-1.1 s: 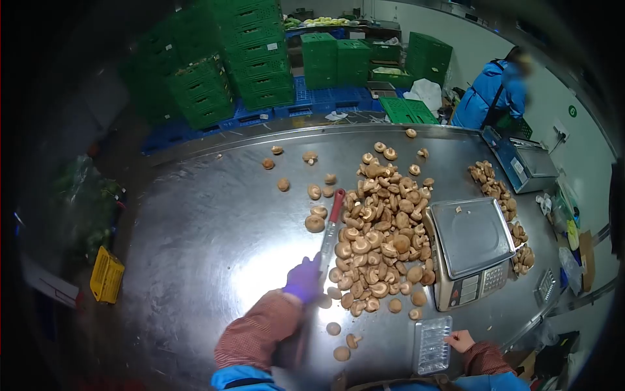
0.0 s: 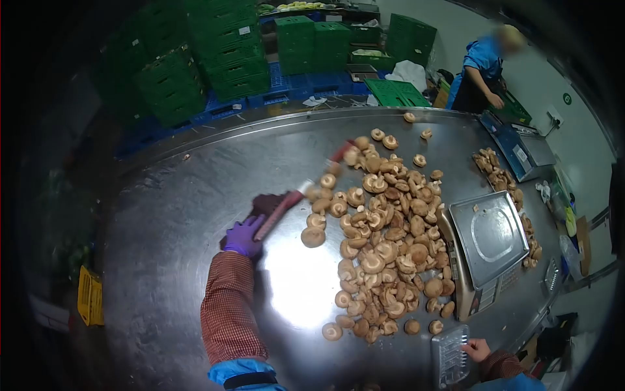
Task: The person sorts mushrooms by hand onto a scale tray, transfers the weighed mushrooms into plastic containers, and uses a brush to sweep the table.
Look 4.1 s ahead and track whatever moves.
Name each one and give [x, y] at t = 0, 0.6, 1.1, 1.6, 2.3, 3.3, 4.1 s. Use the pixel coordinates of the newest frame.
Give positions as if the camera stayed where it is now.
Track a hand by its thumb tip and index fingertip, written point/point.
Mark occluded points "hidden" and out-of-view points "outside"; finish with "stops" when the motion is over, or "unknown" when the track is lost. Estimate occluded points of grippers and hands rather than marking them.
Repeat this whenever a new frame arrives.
red-handled brush: [289, 200] [328, 267] [322, 271] stops
clear plastic tray: [450, 358] [475, 343] [481, 337] [460, 346] [425, 320] [496, 246] [496, 246]
stack of clear plastic trays: [450, 360] [479, 348] [486, 341] [488, 336] stops
bunch of brown mushrooms: hidden hidden hidden [404, 316] [425, 320] [496, 244] [496, 244]
left hand: [259, 242]/[260, 216] [318, 335]/[305, 304] [391, 348]/[362, 335] [404, 336]/[384, 318] [434, 332]/[416, 313] [442, 305]/[435, 296] [498, 254]/[479, 237]
right hand: [462, 348]/[468, 352] [490, 342]/[491, 345] [497, 336]/[496, 340] [472, 342]/[475, 323] [439, 316]/[435, 304] [525, 259]/[520, 250] [515, 249]/[513, 240]

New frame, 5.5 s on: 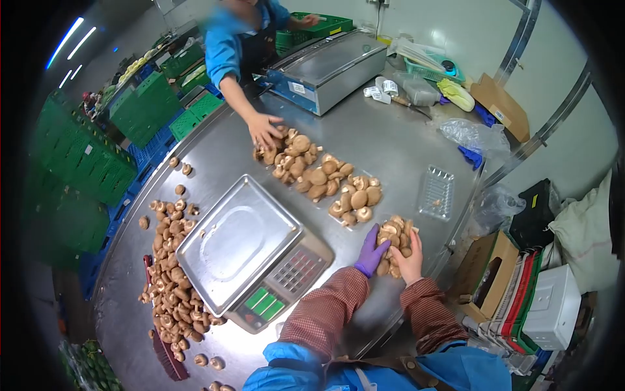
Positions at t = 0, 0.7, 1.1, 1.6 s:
clear plastic tray: [394, 246] [368, 204] [333, 188] [296, 187]
bunch of brown mushrooms: [394, 244] [367, 202] [332, 186] [296, 186]
left hand: [387, 241]/[374, 224] [359, 215]/[346, 193] [325, 239]/[308, 217] [247, 371]/[221, 373]
right hand: [391, 249]/[410, 229] [361, 211]/[386, 200] [328, 186]/[355, 179] [306, 233]/[318, 222]

